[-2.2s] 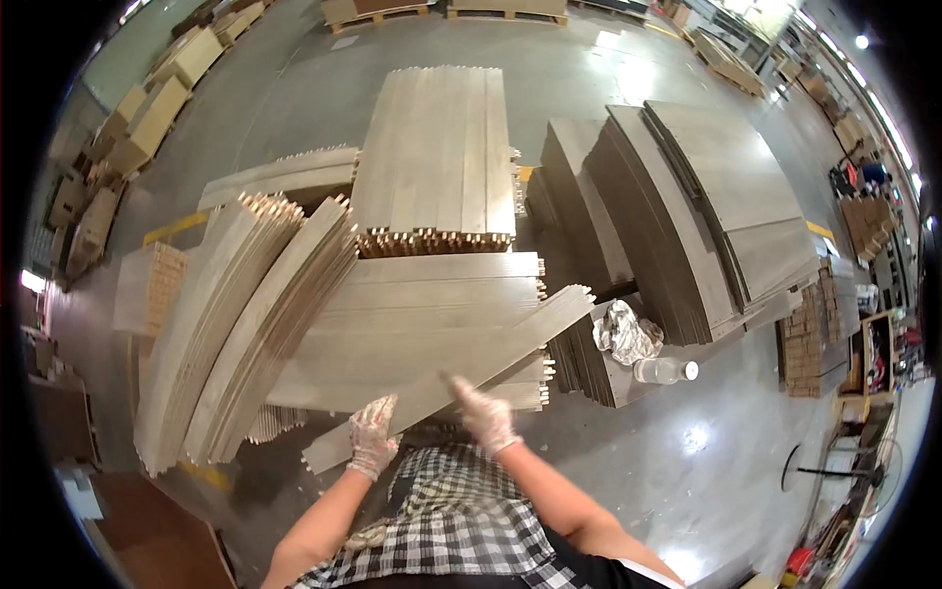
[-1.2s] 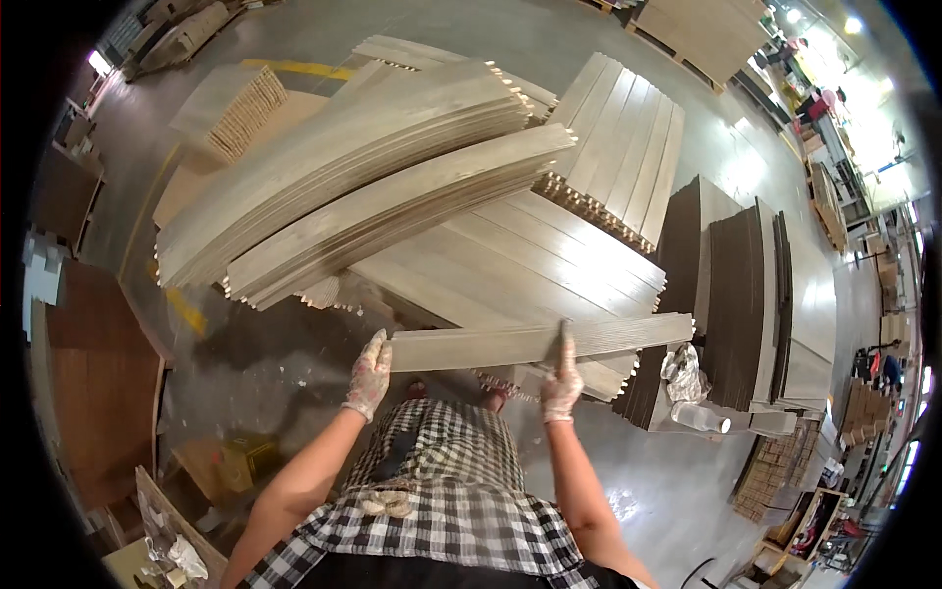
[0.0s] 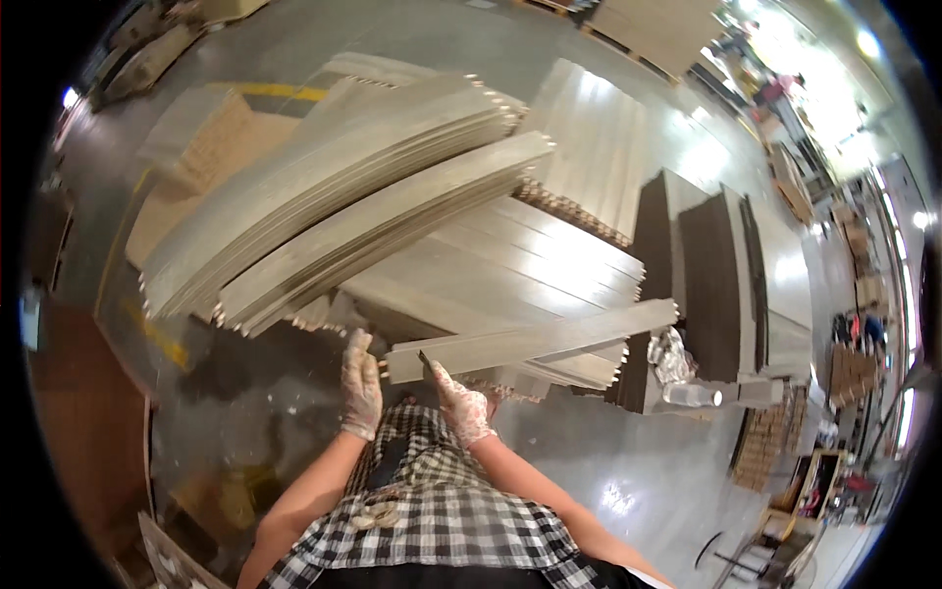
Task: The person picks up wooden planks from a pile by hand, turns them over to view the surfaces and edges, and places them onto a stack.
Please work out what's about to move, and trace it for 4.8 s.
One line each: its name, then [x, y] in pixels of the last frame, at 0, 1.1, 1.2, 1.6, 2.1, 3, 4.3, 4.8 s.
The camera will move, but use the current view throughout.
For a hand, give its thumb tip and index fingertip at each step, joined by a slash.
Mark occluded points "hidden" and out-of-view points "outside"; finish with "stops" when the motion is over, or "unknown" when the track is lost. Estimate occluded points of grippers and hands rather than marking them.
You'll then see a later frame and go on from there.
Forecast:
grey wooden plank with dowel ends: [539, 340] [554, 338] [557, 336] [565, 329] [551, 332] [546, 326] [536, 335] [545, 327]
small metal scraper blade: [427, 364] [646, 261] [661, 259] [665, 289] [626, 312] [610, 314] [541, 338] [523, 347]
left hand: [369, 360]/[363, 337] [500, 337]/[501, 302] [445, 336]/[442, 304] [472, 343]/[459, 306] [505, 362]/[519, 324] [502, 356]/[519, 321] [363, 336]/[346, 317] [485, 361]/[495, 312]
right hand: [446, 395]/[440, 359] [641, 281]/[652, 268] [660, 274]/[669, 263] [665, 303]/[668, 294] [617, 340]/[628, 311] [617, 337]/[623, 310] [534, 364]/[543, 339] [540, 367]/[540, 352]

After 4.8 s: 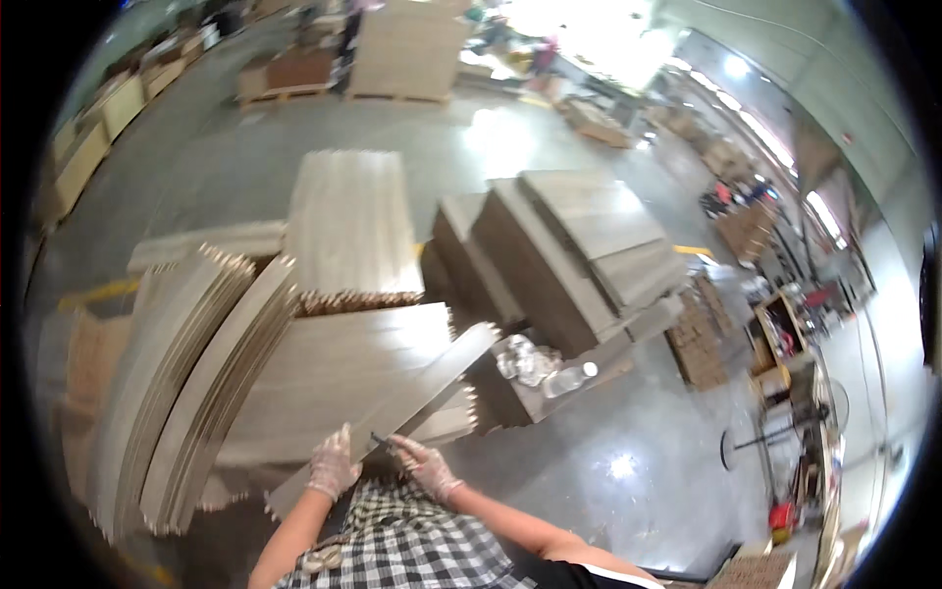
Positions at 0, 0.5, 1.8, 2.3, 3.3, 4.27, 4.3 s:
grey wooden plank with dowel ends: [397, 412] [409, 412] [201, 366] stops
grey wooden plank with dowel ends: [346, 446] [346, 446] [389, 430] [399, 426] [391, 431] [403, 426] [402, 424]
small metal scraper blade: [381, 442] [451, 416] [419, 416] [494, 346] [399, 421] [329, 479] [317, 500]
left hand: [361, 467]/[344, 424] [362, 477]/[349, 448] [300, 466]/[286, 433] [344, 488]/[331, 448] [346, 489]/[326, 451] [254, 543]/[241, 534] [253, 544]/[241, 535]
right hand: [405, 451]/[399, 438] [465, 431]/[456, 424] [428, 428]/[425, 424] [496, 368]/[492, 347] [424, 435]/[415, 411] [340, 504]/[319, 485] [333, 516]/[308, 499]

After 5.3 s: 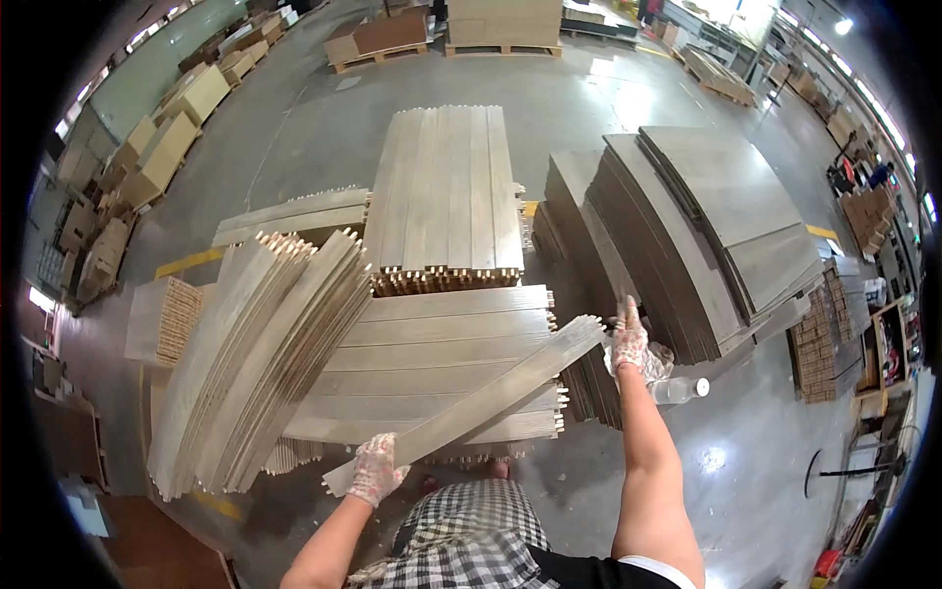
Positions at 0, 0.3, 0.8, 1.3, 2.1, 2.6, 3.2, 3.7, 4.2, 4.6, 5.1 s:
grey wooden plank with dowel ends: [478, 405] [483, 399] [475, 404] [484, 399] [487, 395] [480, 398] [466, 414] [449, 422] stops
small metal scraper blade: [621, 302] [614, 292] [502, 381] [590, 323] [585, 318] [458, 408] [529, 370] [426, 428] [354, 476] [380, 460] [358, 473]
left hand: [404, 465]/[394, 432] [396, 469]/[399, 441] [413, 463]/[408, 425] [416, 463]/[404, 423] [438, 445]/[436, 410] [442, 445]/[437, 409] [348, 458]/[327, 442] [333, 475]/[326, 461] [318, 481]/[323, 467] [346, 480]/[342, 474] [347, 475]/[345, 475]
right hand: [622, 316]/[630, 300] [615, 306]/[615, 294] [531, 396]/[519, 369] [589, 350]/[587, 333] [587, 345]/[586, 320] [493, 426]/[486, 398] [508, 411]/[511, 382] [439, 456]/[428, 423] [375, 496]/[360, 472] [392, 488]/[371, 460] [397, 488]/[370, 466]

